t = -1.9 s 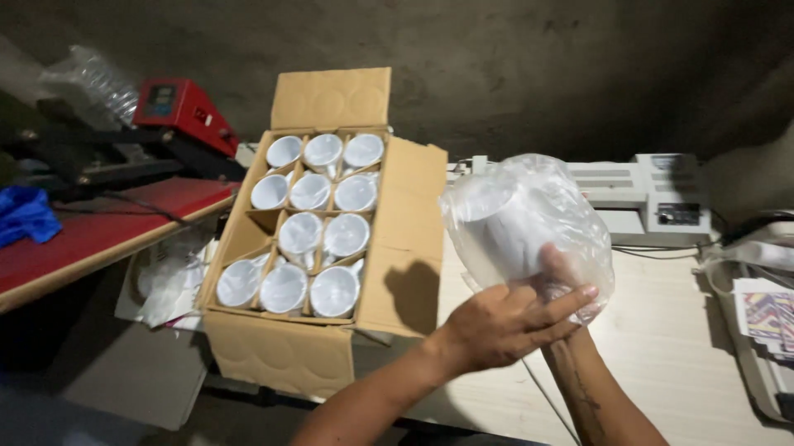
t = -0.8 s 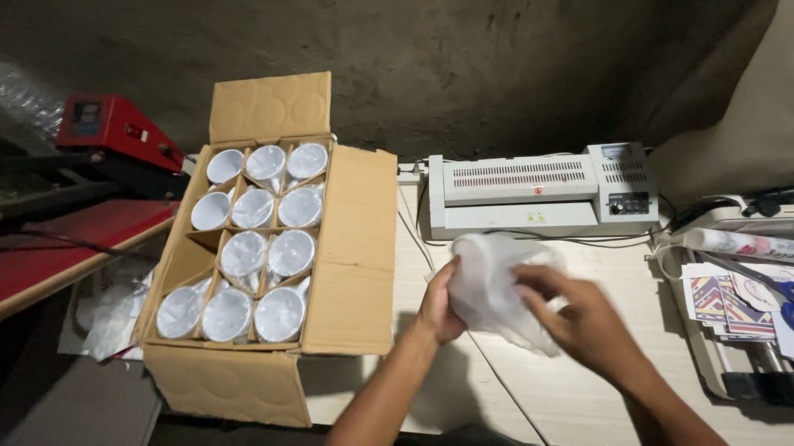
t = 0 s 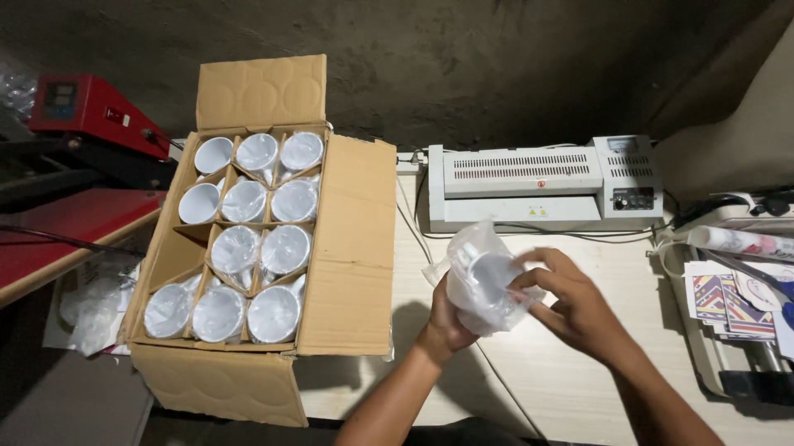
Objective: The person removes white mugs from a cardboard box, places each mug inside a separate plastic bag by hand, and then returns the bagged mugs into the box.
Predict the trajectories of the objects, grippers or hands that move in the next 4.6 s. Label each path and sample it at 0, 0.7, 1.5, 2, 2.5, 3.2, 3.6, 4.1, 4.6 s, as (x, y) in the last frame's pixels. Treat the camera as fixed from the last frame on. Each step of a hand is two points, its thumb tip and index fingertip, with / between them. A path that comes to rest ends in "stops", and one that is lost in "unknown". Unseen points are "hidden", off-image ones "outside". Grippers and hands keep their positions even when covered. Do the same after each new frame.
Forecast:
white mug: (488, 285) (493, 313) (335, 279) (216, 244) (156, 253) (172, 259) stops
clear plastic bag: (488, 280) (489, 303) (337, 278) (213, 245) (156, 253) (172, 259) stops
clear plastic bag: (434, 273) (434, 273) (434, 273) (434, 273) (434, 273) (434, 273) (434, 273) (488, 298) (482, 285)
left hand: (457, 258)/(499, 259) (462, 273)/(505, 283) (291, 296)/(324, 258) (151, 262)/(166, 228) (135, 268)/(138, 248) (159, 266)/(145, 255) (268, 287)/(265, 272) (477, 328)/(477, 302) (451, 285)/(464, 261)
right hand: (516, 314)/(513, 277) (500, 287)/(505, 282) (356, 337)/(353, 303) (201, 252)/(207, 202) (162, 273)/(127, 245) (263, 214)/(254, 194) (498, 260)/(519, 245) (514, 282)/(514, 276) (489, 296)/(496, 279)

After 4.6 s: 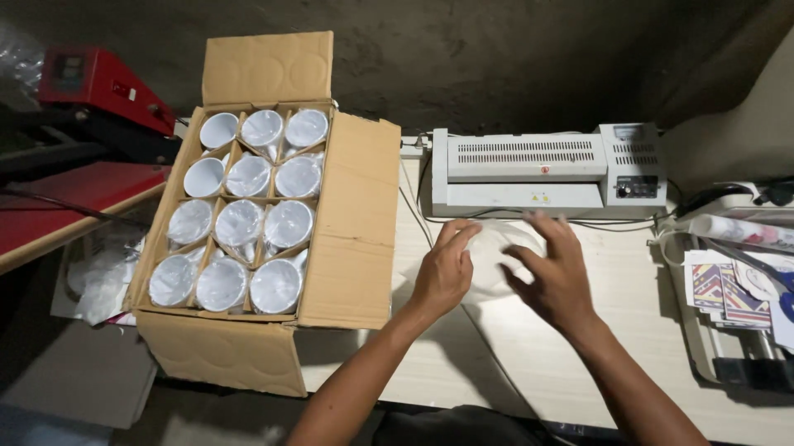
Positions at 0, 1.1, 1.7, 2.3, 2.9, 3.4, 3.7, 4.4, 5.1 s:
white mug: (203, 177) (203, 165) (212, 156) (309, 113) (496, 281) (521, 266) (556, 265) (522, 309) (533, 314)
clear plastic bag: (496, 258) (433, 191) (425, 186) (398, 239) (435, 237) (534, 258) (572, 280) (531, 304) (531, 313)
left hand: (465, 254)/(479, 231) (378, 244)/(373, 222) (378, 245)/(369, 220) (341, 268)/(335, 229) (435, 287)/(457, 238) (580, 350)/(631, 342) (577, 356)/(612, 348) (506, 262)/(537, 277) (528, 293)/(548, 287)
right hand: (504, 267)/(512, 249) (209, 148)/(221, 143) (221, 134)/(227, 128) (318, 108)/(315, 100) (504, 277)/(500, 254) (553, 278)/(558, 251) (549, 282)/(552, 247) (584, 309)/(604, 292) (555, 343)/(576, 280)

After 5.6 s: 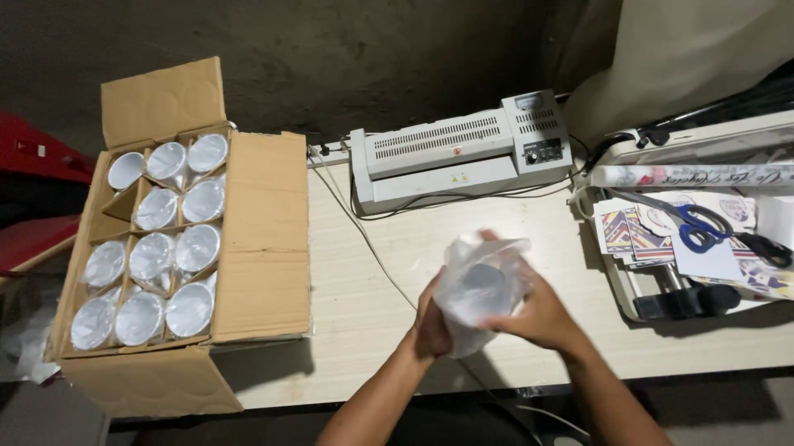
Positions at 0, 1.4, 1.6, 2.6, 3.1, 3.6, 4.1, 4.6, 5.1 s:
white mug: (479, 295) (198, 319) (136, 293) (140, 222) (121, 219) (135, 223) (108, 230) stops
clear plastic bag: (479, 292) (193, 316) (132, 291) (140, 222) (121, 219) (135, 223) (108, 230) stops
clear plastic bag: (35, 344) (35, 344) (35, 344) (35, 344) (35, 344) (35, 344) (35, 344) (62, 344) (61, 301)
left hand: (446, 262)/(493, 269) (187, 320)/(205, 267) (129, 291)/(132, 251) (120, 241)/(88, 216) (126, 239)/(63, 200) (138, 236)/(111, 213) (59, 312)/(61, 311) (41, 355)/(20, 355) (13, 329)/(15, 313)
right hand: (484, 327)/(496, 239) (226, 348)/(222, 257) (167, 334)/(137, 236) (110, 199)/(125, 166) (93, 187)/(146, 183) (101, 204)/(153, 197) (147, 241)/(150, 218) (55, 323)/(57, 298) (98, 275)/(78, 259)

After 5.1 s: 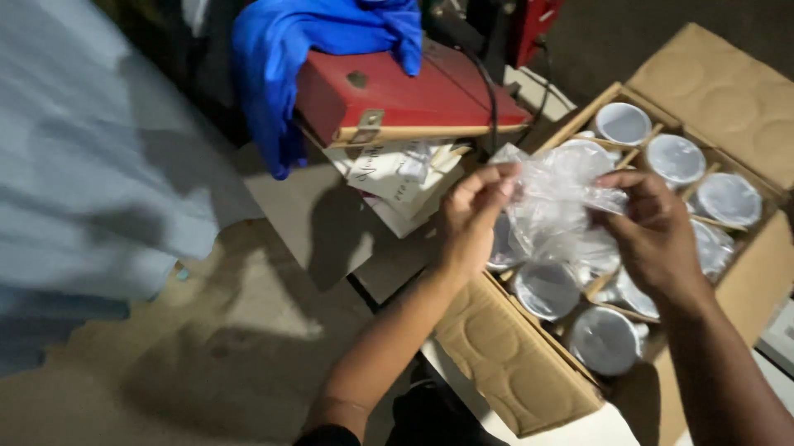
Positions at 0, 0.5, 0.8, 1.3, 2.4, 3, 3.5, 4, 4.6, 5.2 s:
white mug: (622, 123) (622, 123) (622, 123) (622, 123) (599, 126) (629, 110) (777, 252) outside outside outside
clear plastic bag: (556, 204) (651, 192) (689, 231) (703, 237) (649, 197) (639, 197) (750, 275) outside outside outside
left hand: (508, 185)/(515, 170) (597, 182)/(590, 136) (622, 226)/(618, 216) (635, 221)/(631, 213) (575, 207)/(600, 195) (563, 209)/(595, 182) (655, 253)/(742, 194) outside outside outside
right hand: (593, 212)/(599, 185) (730, 216)/(742, 208) (731, 230)/(740, 225) (786, 272)/outside (605, 131)/(611, 128) (627, 118)/(633, 114) outside outside outside outside

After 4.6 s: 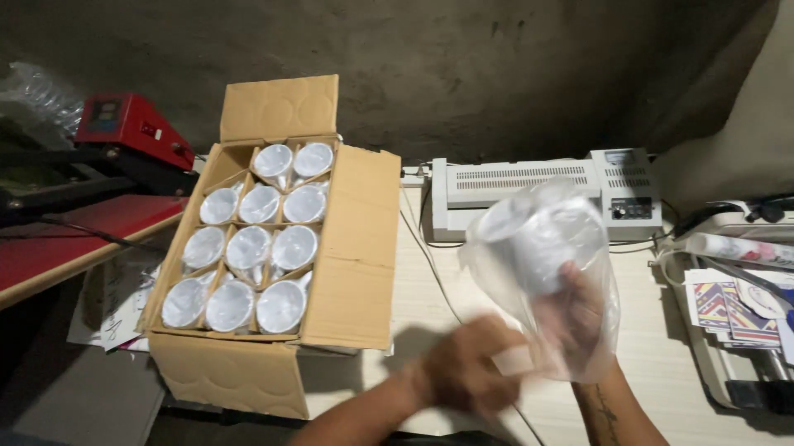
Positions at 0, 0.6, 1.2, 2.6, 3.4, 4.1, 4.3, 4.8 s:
white mug: (531, 242) (516, 287) (516, 273) (518, 279) (387, 254) (184, 139) (200, 156) (220, 158)
clear plastic bag: (543, 270) (518, 293) (518, 269) (515, 277) (386, 253) (179, 141) (197, 158) (219, 160)
left hand: (523, 379)/(542, 364) (472, 262)/(499, 257) (498, 262)/(522, 263) (483, 262)/(512, 266) (393, 259)/(386, 212) (263, 233)/(251, 219) (264, 240)/(255, 229) (259, 247)/(252, 237)
right hand: (566, 263)/(548, 233) (546, 275)/(569, 220) (547, 313)/(550, 235) (510, 329)/(528, 302) (409, 289)/(433, 204) (221, 153)/(203, 108) (235, 173)/(213, 134) (247, 167)/(222, 145)

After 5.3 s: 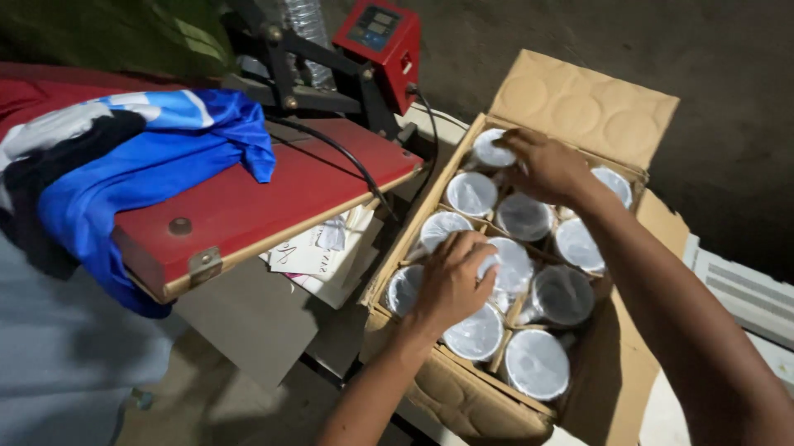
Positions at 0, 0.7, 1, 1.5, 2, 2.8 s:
cardboard box with dividers: (515, 254) (518, 253) (529, 263) (531, 254) (512, 251) (513, 261)
left hand: (497, 269)/(493, 252) (372, 347)/(349, 339) (332, 365)/(375, 316) (511, 257)/(507, 211) (561, 239)/(549, 186) (376, 260)/(376, 263)
right hand: (501, 176)/(496, 142) (639, 152)/(661, 137) (704, 133)/(675, 139) (610, 209)/(620, 191) (678, 318)/(645, 309) (521, 283)/(539, 235)

